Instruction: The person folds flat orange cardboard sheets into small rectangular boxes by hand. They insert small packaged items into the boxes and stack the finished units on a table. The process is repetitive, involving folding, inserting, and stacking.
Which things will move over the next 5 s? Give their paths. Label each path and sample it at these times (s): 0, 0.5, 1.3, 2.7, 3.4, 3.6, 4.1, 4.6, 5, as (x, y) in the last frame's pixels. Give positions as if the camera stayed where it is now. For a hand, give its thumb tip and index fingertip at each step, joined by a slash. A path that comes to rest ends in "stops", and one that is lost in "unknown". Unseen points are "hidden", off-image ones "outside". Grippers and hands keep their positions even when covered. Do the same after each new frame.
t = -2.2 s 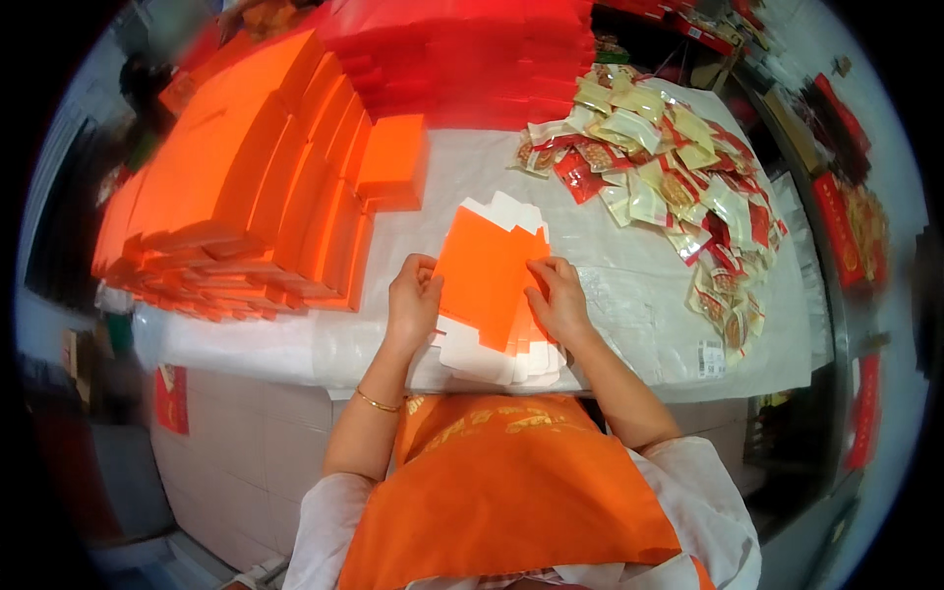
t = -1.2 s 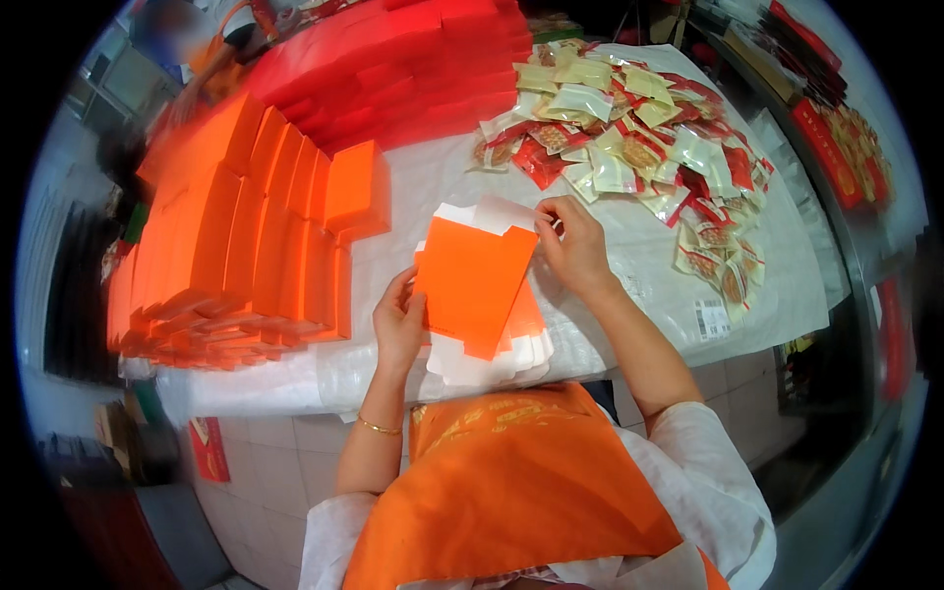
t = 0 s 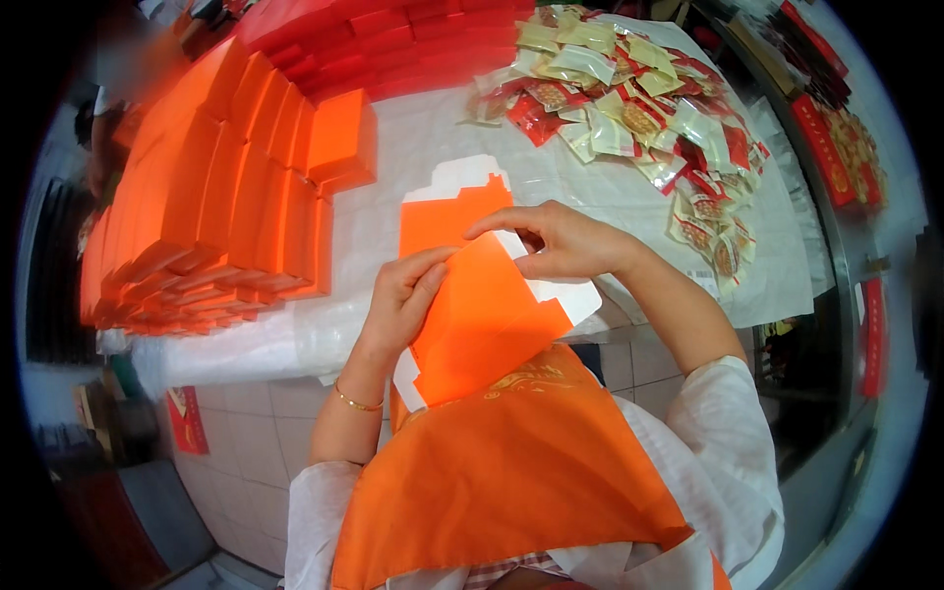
orange cardboard box: (487, 317) (472, 307) (462, 302) (465, 278) (488, 288) (494, 294) (510, 311) stops
left hand: (443, 267)/(457, 256) (459, 292)/(437, 223) (445, 323)/(403, 263) (439, 266)/(408, 214) (434, 234)/(440, 212) (447, 258)/(457, 241) (485, 285)/(502, 258) (494, 293)/(507, 257) (487, 272)/(502, 255)
right hand: (520, 272)/(481, 240) (495, 235)/(468, 228) (535, 335)/(513, 316) (493, 229)/(477, 194) (515, 206)/(500, 193) (514, 225)/(501, 219) (536, 282)/(518, 244) (533, 293)/(517, 245) (535, 277)/(517, 239)

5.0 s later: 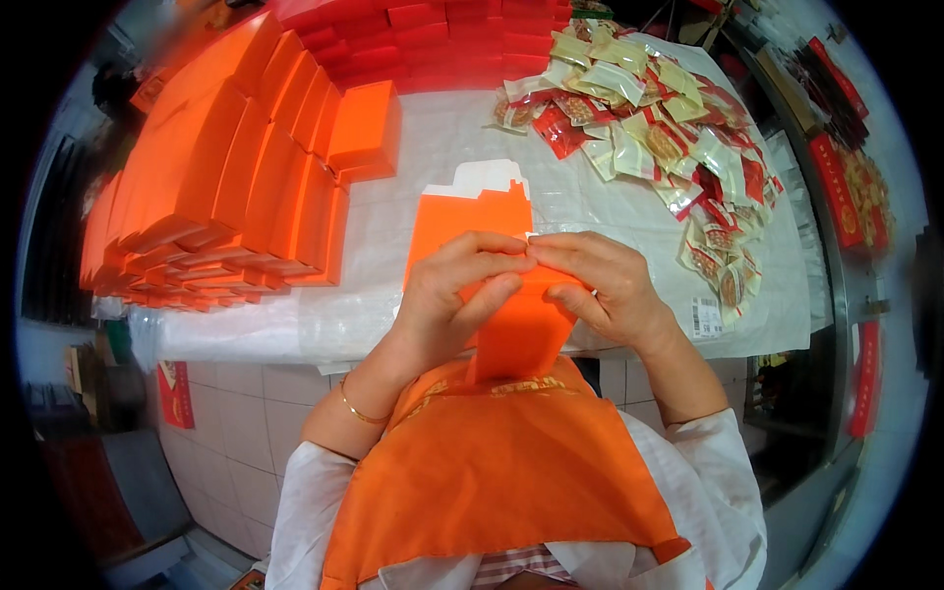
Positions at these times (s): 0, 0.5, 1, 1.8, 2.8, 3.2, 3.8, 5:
orange cardboard box: (524, 317) (533, 319) (526, 320) (577, 177) (476, 257) (479, 263) (467, 248) (477, 252)
small wrapped snack packet: (704, 249) (704, 249) (704, 249) (704, 249) (704, 249) (701, 254) (621, 211) (452, 219)
left hand: (505, 281)/(522, 266) (526, 297)/(507, 231) (522, 304)/(503, 236) (482, 312)/(482, 262) (455, 260)/(440, 229) (460, 267)/(445, 241) (454, 253)/(435, 223) (470, 255)/(445, 205)
right hand: (551, 291)/(538, 252) (572, 281)/(527, 256) (563, 305)/(517, 272) (640, 194)/(642, 150) (535, 243)/(528, 216) (708, 238)/(728, 250) (615, 216)/(632, 192) (494, 234)/(475, 209)

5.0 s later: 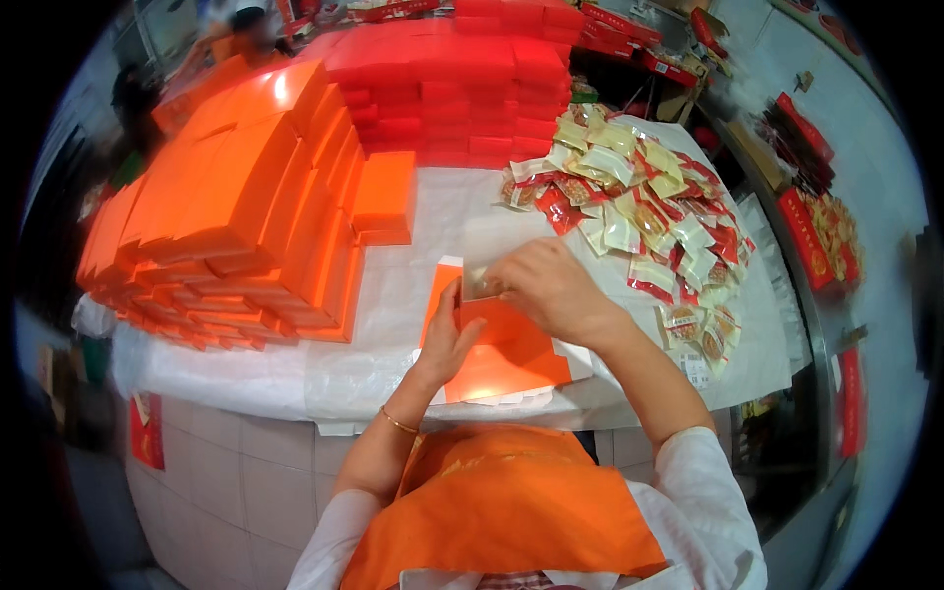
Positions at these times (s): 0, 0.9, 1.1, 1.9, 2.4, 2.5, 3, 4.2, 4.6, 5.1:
orange cardboard box: (487, 317) (483, 313) (488, 313) (492, 305) (492, 305) (492, 311) (493, 304) (510, 357) (529, 367) (536, 361)
left hand: (480, 320)/(459, 273) (437, 282)/(451, 264) (444, 281)/(456, 261) (461, 292)/(462, 269) (467, 313)/(474, 276) (472, 311)/(480, 276) (465, 309)/(481, 277) (500, 337)/(475, 276) (513, 353)/(490, 284) (514, 350)/(493, 281)
right hand: (510, 298)/(497, 274) (511, 250)/(494, 239) (498, 263)/(485, 244) (527, 295)/(503, 269) (503, 322)/(499, 266) (494, 317)/(492, 267) (514, 305)/(509, 267) (527, 303)/(508, 282) (544, 315)/(520, 299) (561, 327)/(528, 306)

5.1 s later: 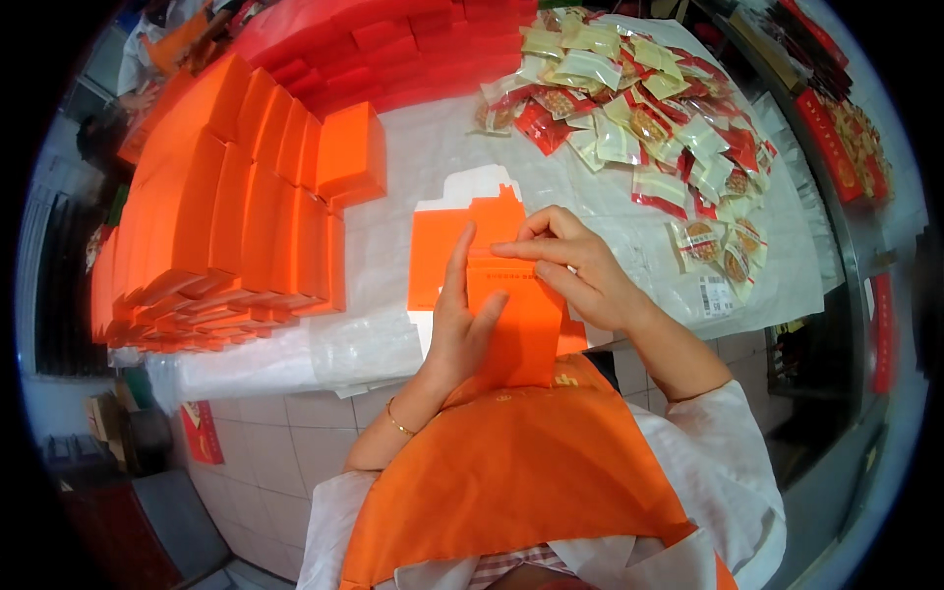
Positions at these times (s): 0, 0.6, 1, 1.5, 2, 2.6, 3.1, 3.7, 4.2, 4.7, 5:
orange cardboard box: (515, 317) (518, 320) (521, 329) (524, 320) (530, 312) (344, 162) (329, 143) stops
orange cardboard box: (491, 322) (491, 322) (491, 322) (491, 322) (491, 322) (491, 322) (491, 322) (527, 269) (560, 216) (598, 309) (573, 344)
left hand: (500, 298)/(466, 227) (497, 298)/(475, 236) (502, 301)/(491, 256) (495, 306)/(481, 253) (508, 347)/(489, 290) (329, 180)/(342, 184) (338, 206)/(344, 205) (473, 270)/(447, 239) (507, 215)/(509, 209) (523, 281)/(513, 281) (505, 291)/(515, 277)
right hand: (545, 272)/(502, 252) (557, 263)/(523, 253) (556, 282)/(525, 265) (547, 294)/(531, 242) (568, 282)/(549, 244) (535, 279)/(534, 236) (559, 310)/(560, 266) (560, 307)/(534, 262) (595, 233)/(558, 196) (620, 265)/(588, 204) (606, 289)/(562, 246)

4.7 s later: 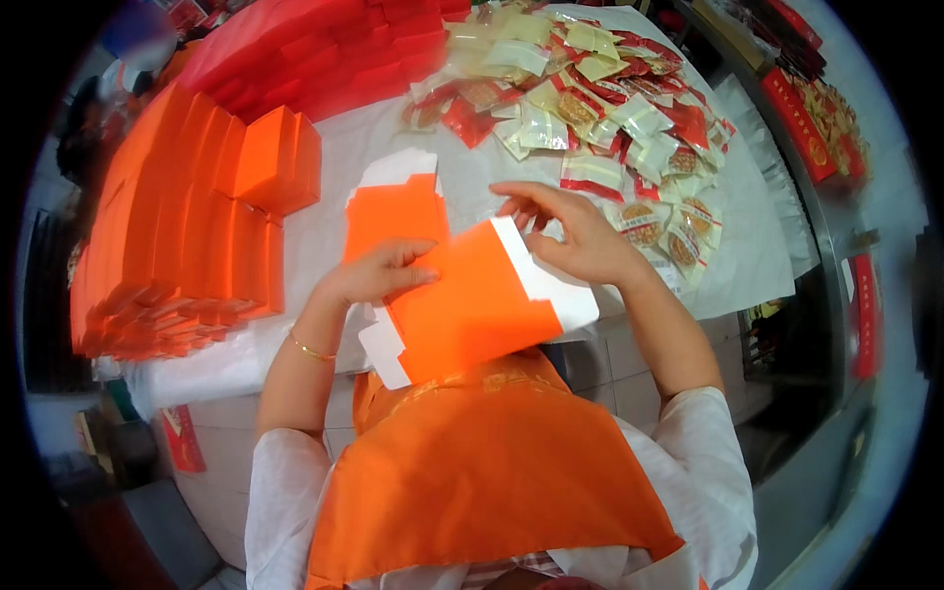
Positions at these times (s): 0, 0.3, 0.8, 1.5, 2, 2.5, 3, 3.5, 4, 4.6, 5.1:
orange cardboard box: (472, 299) (447, 320) (411, 351) (382, 337) (370, 328) (370, 321) (359, 286) (355, 289) (329, 312) (329, 328) (317, 326)
left hand: (436, 276)/(429, 277) (416, 287)/(431, 272) (380, 318)/(401, 299) (367, 341)/(380, 290) (372, 340)/(414, 314) (389, 319)/(404, 309) (363, 301)/(367, 283) (373, 309)/(368, 271) (351, 317)/(342, 273) (368, 365)/(333, 294) (350, 356)/(320, 292)
right hand: (532, 254)/(493, 194) (518, 279)/(460, 239) (473, 298)/(393, 262) (425, 291)/(427, 272) (402, 271)/(397, 267) (377, 264)/(365, 254) (383, 279)/(373, 249) (364, 266)/(396, 287) (348, 315)/(374, 307) (359, 365)/(351, 328) (337, 348)/(329, 322)

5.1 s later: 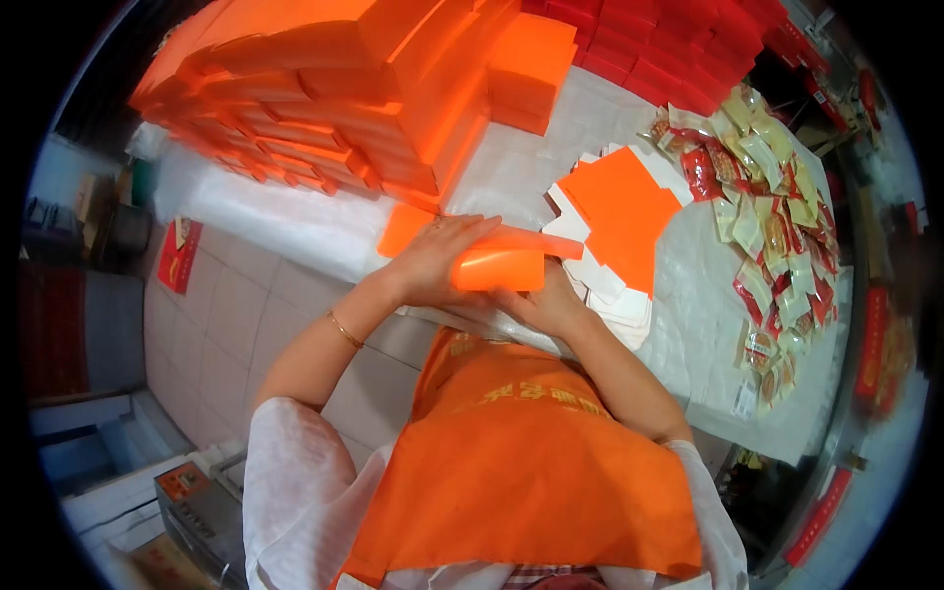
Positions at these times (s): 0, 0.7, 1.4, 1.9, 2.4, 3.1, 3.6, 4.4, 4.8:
orange cardboard box: (487, 258) (564, 219) (644, 237) (616, 239) (640, 301) (657, 338) (646, 348) (663, 361) (670, 362)
left hand: (481, 303)/(494, 222) (548, 236)/(520, 189) (598, 269)/(590, 216) (597, 245)/(571, 160) (632, 273)/(615, 190) (641, 280)/(650, 266) (633, 278)/(642, 276) (634, 324)/(670, 296) (648, 320)/(685, 300)
right hand: (490, 293)/(491, 259) (628, 215)/(683, 149) (679, 235)/(705, 197) (640, 253)/(679, 206) (680, 283)/(697, 230) (705, 306)/(702, 291) (708, 307)/(708, 284) (700, 367)/(690, 299) (708, 346)/(706, 310)

